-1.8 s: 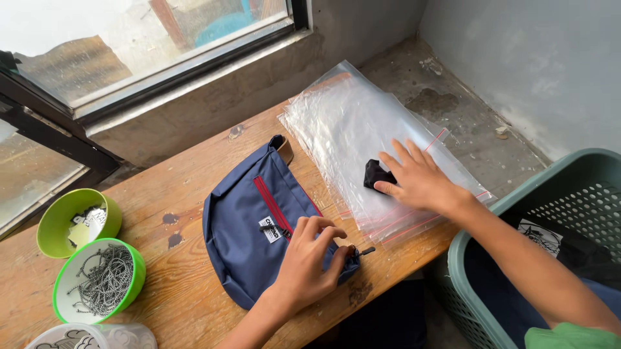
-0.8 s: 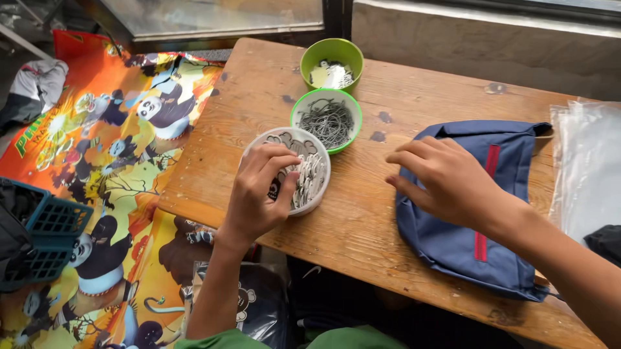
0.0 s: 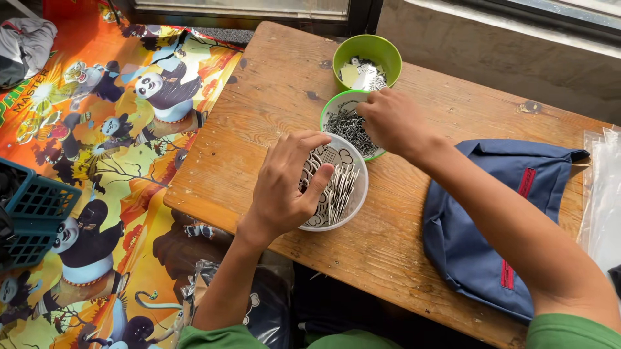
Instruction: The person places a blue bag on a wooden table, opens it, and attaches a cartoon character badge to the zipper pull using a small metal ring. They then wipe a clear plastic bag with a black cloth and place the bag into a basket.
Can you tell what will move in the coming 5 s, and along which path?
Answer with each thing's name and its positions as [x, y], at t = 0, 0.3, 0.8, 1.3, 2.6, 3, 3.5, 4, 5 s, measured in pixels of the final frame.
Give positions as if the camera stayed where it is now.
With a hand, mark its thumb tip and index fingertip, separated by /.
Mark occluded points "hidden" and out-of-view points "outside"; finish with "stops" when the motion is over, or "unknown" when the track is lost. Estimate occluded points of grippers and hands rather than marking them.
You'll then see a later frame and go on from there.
cartoon skull-and-bones badge: hidden hidden hidden [290, 210] [578, 266] [547, 272] stops
small metal ball chain: hidden hidden [370, 96] hidden [600, 260] [566, 272] [562, 282] [574, 281] [575, 285]
left hand: [332, 164]/[332, 139] [332, 163]/[330, 138] [313, 161]/[321, 133] [251, 189]/[282, 143] [584, 251]/[597, 241] [550, 256]/[562, 247] [559, 266]/[569, 258] [559, 264]/[569, 255] [557, 262]/[580, 258]
right hand: [368, 120]/[364, 117] [363, 121]/[357, 122] [376, 97]/[373, 98] [303, 188]/[322, 172] [613, 272]/[601, 258] [567, 276]/[562, 271] [562, 280]/[560, 276] [573, 283]/[566, 277] [596, 288]/[584, 285]

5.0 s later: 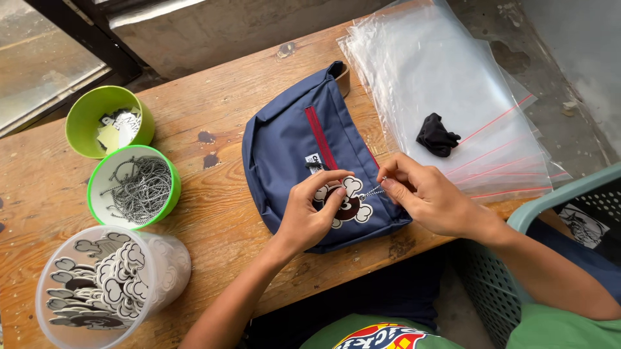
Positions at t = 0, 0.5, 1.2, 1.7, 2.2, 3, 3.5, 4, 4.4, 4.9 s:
cartoon skull-and-bones badge: [345, 203] [362, 211] [371, 202] [374, 201] [377, 203] [373, 206] [372, 208] stops
small metal ball chain: [374, 191] [382, 206] [389, 194] [391, 200] [397, 197] [402, 198] [410, 208] [405, 202] stops
left hand: [343, 188]/[353, 172] [355, 202]/[367, 183] [387, 200]/[393, 173] [393, 201]/[394, 191] [400, 205]/[400, 182] [399, 198]/[401, 197] [404, 206]/[410, 206] [395, 201]/[400, 201] [392, 202]/[394, 202] [389, 205]/[390, 206]
right hand: [385, 182]/[379, 186] [388, 199]/[387, 200] [396, 191]/[396, 193] [395, 192]/[401, 197] [399, 190]/[400, 197] [400, 205]/[411, 196] [415, 205]/[418, 199] [412, 195]/[412, 200] [410, 194]/[407, 199] [407, 194]/[405, 201]

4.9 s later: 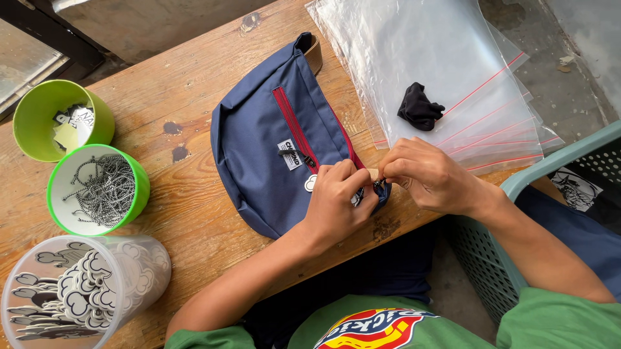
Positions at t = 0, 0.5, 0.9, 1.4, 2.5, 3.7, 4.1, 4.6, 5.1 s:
cartoon skull-and-bones badge: [344, 194] [313, 183] [345, 196] [347, 194] [343, 190] [343, 185] [349, 194] stops
small metal ball chain: [377, 182] [378, 182] [377, 182] [373, 187] [374, 181] [366, 193] [371, 190] stops
left hand: [366, 187]/[367, 188] [366, 191]/[366, 194] [371, 189]/[374, 189] [376, 187]/[374, 184] [372, 180]/[372, 180] [344, 198]/[348, 170] [359, 187]/[352, 188] [365, 184]/[357, 184] [366, 183]/[365, 181]
right hand: [382, 176]/[380, 183] [381, 174]/[382, 181] [379, 177]/[377, 180] [374, 183]/[373, 175] [377, 198]/[387, 201] [377, 183]/[386, 188] [378, 181]/[389, 187] [378, 181]/[372, 180] [375, 179]/[370, 176]

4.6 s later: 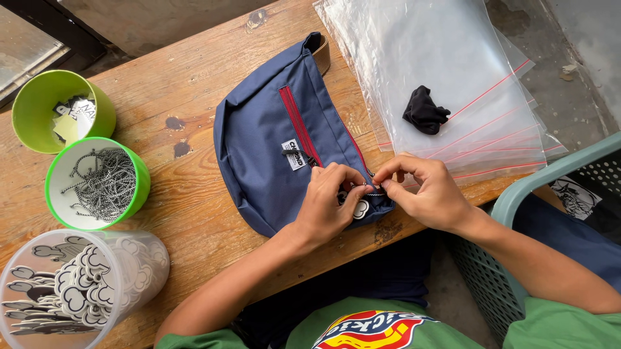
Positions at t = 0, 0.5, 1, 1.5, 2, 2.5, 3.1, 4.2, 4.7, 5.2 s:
right hand: [382, 184]/[376, 183] [379, 182]/[374, 178] [376, 185]/[370, 182] [373, 186]/[366, 187] [371, 186]/[369, 190] [377, 184]/[382, 186] [375, 183]/[382, 190] [373, 190]/[387, 197] [374, 186]/[381, 196] [376, 181]/[381, 196]

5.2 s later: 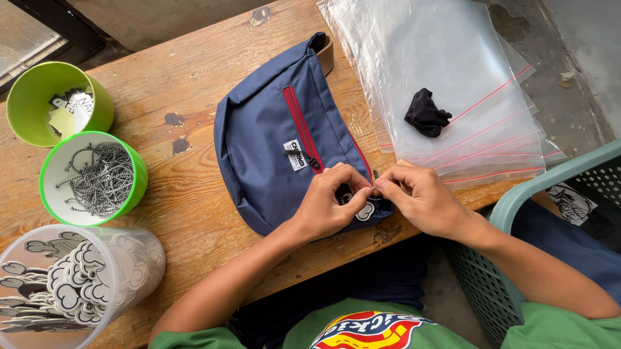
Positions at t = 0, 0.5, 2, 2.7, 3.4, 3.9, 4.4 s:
right hand: [378, 182]/[382, 197] [372, 190]/[376, 186] [379, 187]/[385, 196] [375, 186]/[377, 189] [372, 191]/[369, 194] [378, 187]/[380, 192] [376, 188]/[380, 193]

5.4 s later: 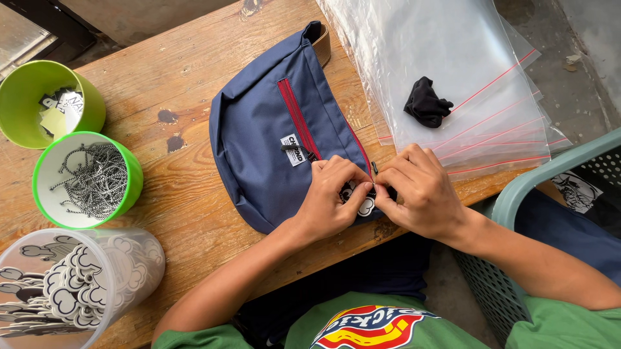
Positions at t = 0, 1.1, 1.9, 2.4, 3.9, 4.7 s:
blue bag with red zippers: [284, 133] [284, 133] [284, 133] [284, 133] [286, 147] [546, 187]
cartoon skull-and-bones badge: [354, 196] [354, 196] [353, 197] [352, 196] [330, 210] [406, 196]
small metal ball chain: [374, 189] [373, 193] [371, 190] [371, 191] [358, 206] [389, 231]
left hand: [369, 183]/[367, 188] [365, 190]/[361, 191] [365, 188]/[362, 190] [366, 188]/[363, 191] [336, 274]/[325, 230] [394, 216]/[392, 202]
right hand: [380, 179]/[380, 186] [382, 183]/[387, 192] [374, 189]/[377, 181] [374, 185]/[378, 187] [268, 77]/[264, 47] outside

